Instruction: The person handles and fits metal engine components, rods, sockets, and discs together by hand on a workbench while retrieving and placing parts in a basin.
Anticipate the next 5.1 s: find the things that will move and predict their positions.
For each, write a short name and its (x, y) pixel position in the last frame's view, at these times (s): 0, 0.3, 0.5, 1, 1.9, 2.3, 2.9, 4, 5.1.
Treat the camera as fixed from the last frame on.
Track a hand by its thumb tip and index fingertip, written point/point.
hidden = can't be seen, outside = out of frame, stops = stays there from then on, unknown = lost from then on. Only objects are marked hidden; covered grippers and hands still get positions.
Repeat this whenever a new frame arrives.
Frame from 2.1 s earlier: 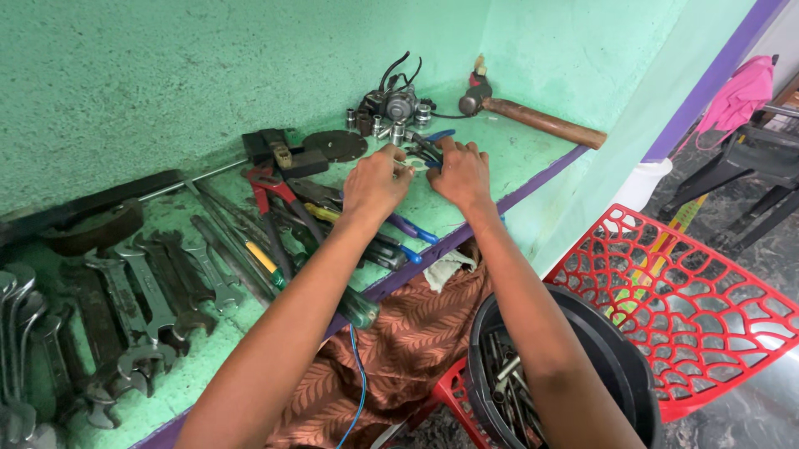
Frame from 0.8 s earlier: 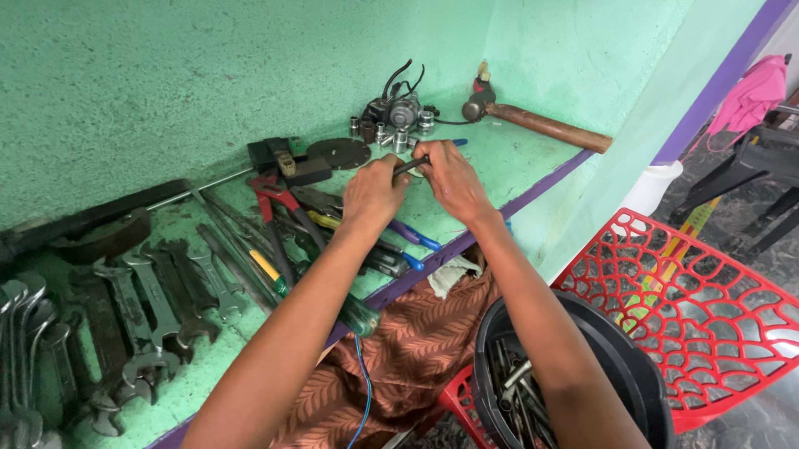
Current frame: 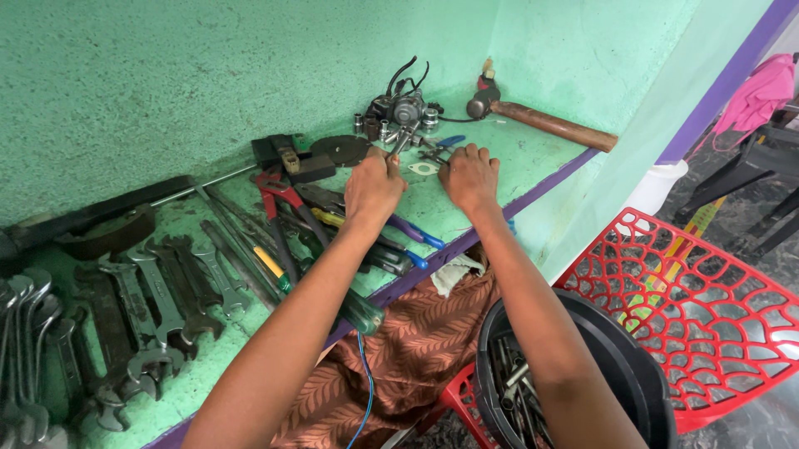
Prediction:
blue-handled pliers: (437, 150) (442, 145) (454, 138) (445, 123) (422, 153) (421, 154) (552, 149) (505, 360) hidden
dark metal rod: (402, 142) (401, 141) (400, 142) (421, 157) (416, 161) (416, 162) hidden hidden hidden
left hand: (395, 157)/(391, 163) (394, 158)/(389, 162) (393, 157)/(389, 163) (406, 167)/(398, 166) (406, 162)/(398, 161) (406, 164)/(397, 161) (404, 148)/(395, 138) (410, 159)/(407, 151) (425, 187)/(414, 187)
right hand: (443, 170)/(455, 165) (454, 159)/(461, 155) (463, 150)/(470, 147) (458, 139)/(461, 128) (422, 171)/(432, 148) (420, 169)/(432, 147) (533, 171)/(540, 173) (520, 372)/(534, 370) (546, 239)/(543, 231)

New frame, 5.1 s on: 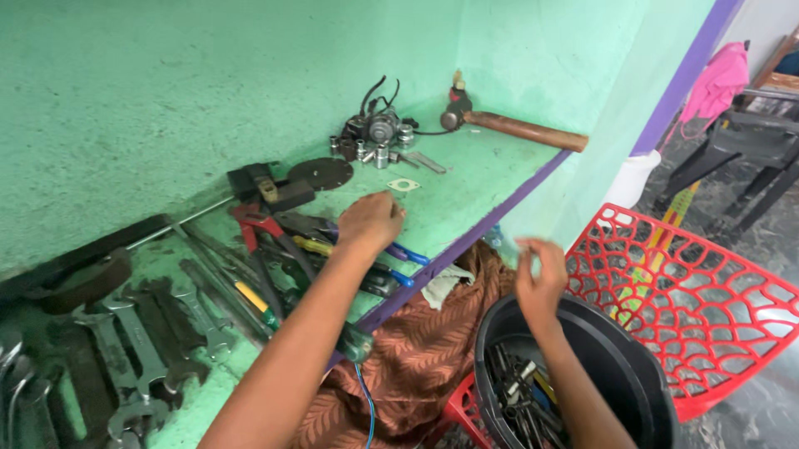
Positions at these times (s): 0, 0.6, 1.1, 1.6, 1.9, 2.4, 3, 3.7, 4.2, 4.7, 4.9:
short chrome socket: (393, 157) hidden hidden (376, 150) (360, 183) (341, 180) (335, 181) hidden hidden hidden hidden
long chrome socket: (381, 157) (381, 157) hidden hidden hidden hidden hidden hidden (358, 124) (318, 162) (330, 148)
slim chrome extension bar: (367, 157) (367, 157) (367, 157) (367, 157) (367, 157) (376, 171) (378, 167) (382, 166) (358, 140) (330, 174) (334, 174)
left hand: (402, 212)/(392, 212) (403, 220)/(389, 216) (391, 190)/(390, 188) (336, 172)/(332, 169) (366, 173)/(373, 182) (359, 176)/(359, 178) (361, 176)/(348, 174) (352, 177)/(338, 178) (313, 167)/(330, 177) (325, 174)/(337, 175) (325, 171)/(338, 174)
right hand: (525, 252)/(522, 244) (395, 146)/(389, 138) (385, 171)/(377, 140) (380, 150)/(375, 140) (377, 146)/(368, 148) (384, 182)/(386, 169) (380, 182)/(391, 160) (385, 174)/(390, 151) (373, 148)/(370, 115) (345, 181)/(327, 153) (348, 165)/(339, 135)

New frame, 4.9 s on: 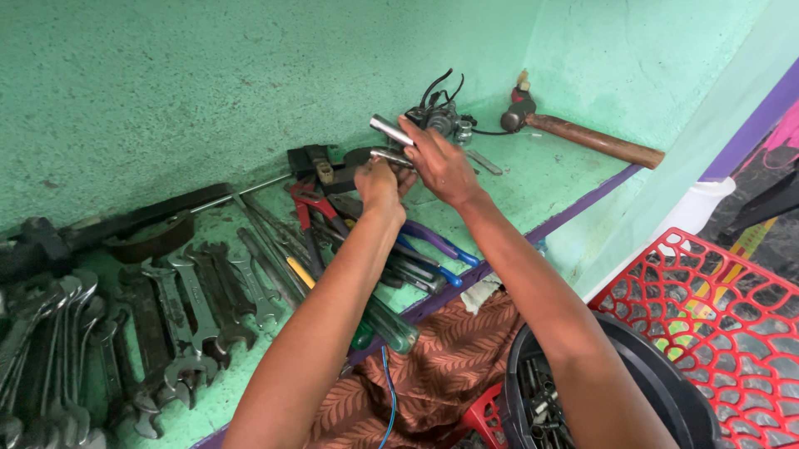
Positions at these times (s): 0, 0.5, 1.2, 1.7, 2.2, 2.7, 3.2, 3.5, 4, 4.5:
short chrome socket: hidden hidden hidden (394, 165) (402, 160) (600, 219) hidden hidden hidden hidden
long chrome socket: (391, 131) (385, 155) (386, 164) (380, 155) (385, 151) (572, 207) (575, 379) (556, 377) (557, 379) hidden
left hand: (380, 154)/(393, 158) (352, 145)/(387, 154) (340, 141)/(366, 149) (343, 134)/(374, 135) (351, 125)/(393, 135) (362, 122)/(390, 127) (396, 134)/(410, 143) (397, 136)/(406, 144) (406, 148)/(410, 149) (406, 145)/(409, 148)
right hand: (406, 150)/(402, 118) (410, 156)/(397, 130) (396, 162)/(381, 148) (393, 177)/(383, 145) (396, 170)/(396, 147) (582, 220)/(586, 218) (592, 382)/(583, 383) (553, 382)/(549, 382) (526, 399)/(525, 398) (547, 395)/(552, 376)

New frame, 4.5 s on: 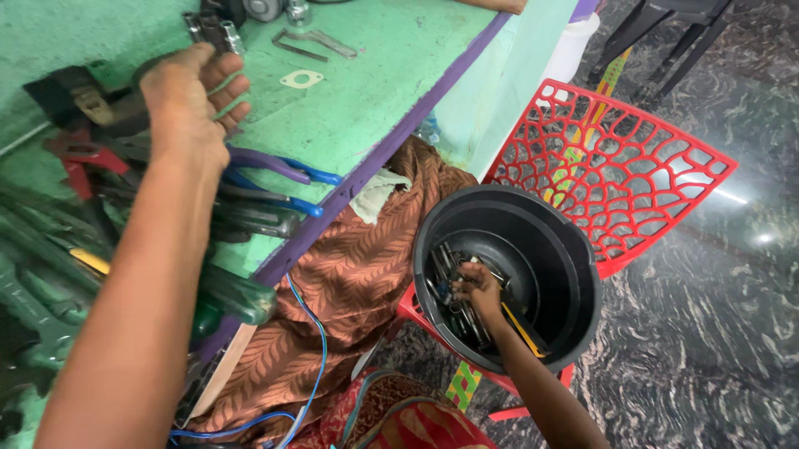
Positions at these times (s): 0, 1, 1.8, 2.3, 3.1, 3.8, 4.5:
large chrome socket: (298, 11) (298, 11) (298, 11) (304, 28) (239, 10) (231, 106) (219, 98)
left hand: (202, 47)/(212, 50) (217, 51)/(223, 43) (211, 58)/(215, 50) (213, 58)/(217, 51) (197, 57)/(213, 58) (213, 63)/(227, 77) (194, 67)/(211, 77)
right hand: (462, 285)/(464, 266) (347, 15)/(334, 13) (325, 39)/outside (329, 46)/outside (246, 39)/outside (255, 49)/(228, 14) (250, 62)/(220, 37)

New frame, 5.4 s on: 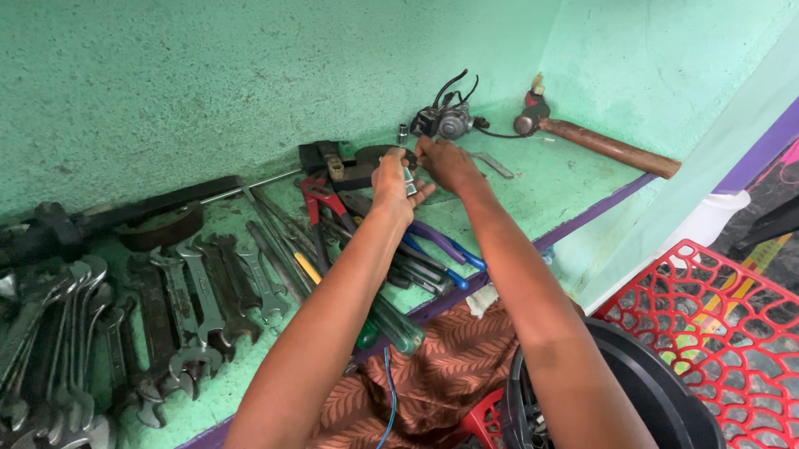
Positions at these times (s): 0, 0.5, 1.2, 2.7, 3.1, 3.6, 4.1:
dark rusty socket: (422, 152) (395, 138) hidden (445, 148) (444, 150) (436, 132) (399, 149)
left hand: (404, 149)/(407, 161) (377, 142)/(402, 154) (376, 143)/(410, 153) (371, 145)/(398, 154) (367, 146)/(394, 155) (365, 146)/(399, 157) (359, 142)/(414, 143)
right hand: (420, 161)/(422, 151) (393, 135)/(386, 129) (416, 115)/(411, 128) (464, 151)/(467, 137) (440, 167)/(440, 144) (422, 134)/(432, 117) (405, 165)/(410, 140)

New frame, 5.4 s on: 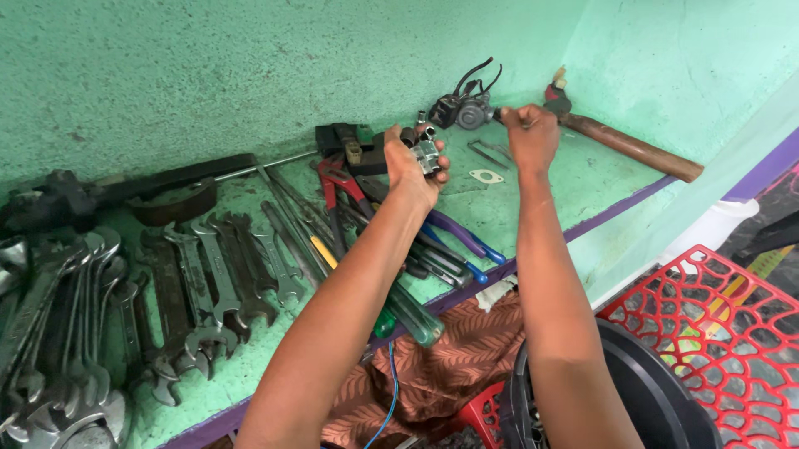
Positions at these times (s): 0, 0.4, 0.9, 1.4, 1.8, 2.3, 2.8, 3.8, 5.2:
large chrome socket: (427, 157) (426, 158) (430, 161) (446, 157) (476, 164) (509, 171) (630, 294) (570, 399) hidden
small chrome socket: (429, 133) (425, 135) (429, 143) (440, 124) (464, 151) (490, 180) (663, 298) hidden hidden
dark rusty socket: (409, 137) (409, 139) (418, 141) (449, 162) (473, 177) (502, 197) (639, 330) hidden hidden
left hand: (397, 128)/(426, 131) (396, 129)/(424, 132) (405, 126)/(429, 139) (430, 106)/(441, 114) (491, 136)/(494, 143) (481, 114)/(501, 128) (465, 114)/(487, 140) (476, 130)/(488, 159) (481, 135)/(491, 159)
right hand: (505, 110)/(511, 120) (485, 158)/(492, 156) (471, 134)/(479, 136) (468, 120)/(447, 116) (501, 152)/(477, 142) (529, 171)/(519, 153) (677, 297)/(669, 270) (581, 393)/(576, 379) (596, 390)/(585, 376)

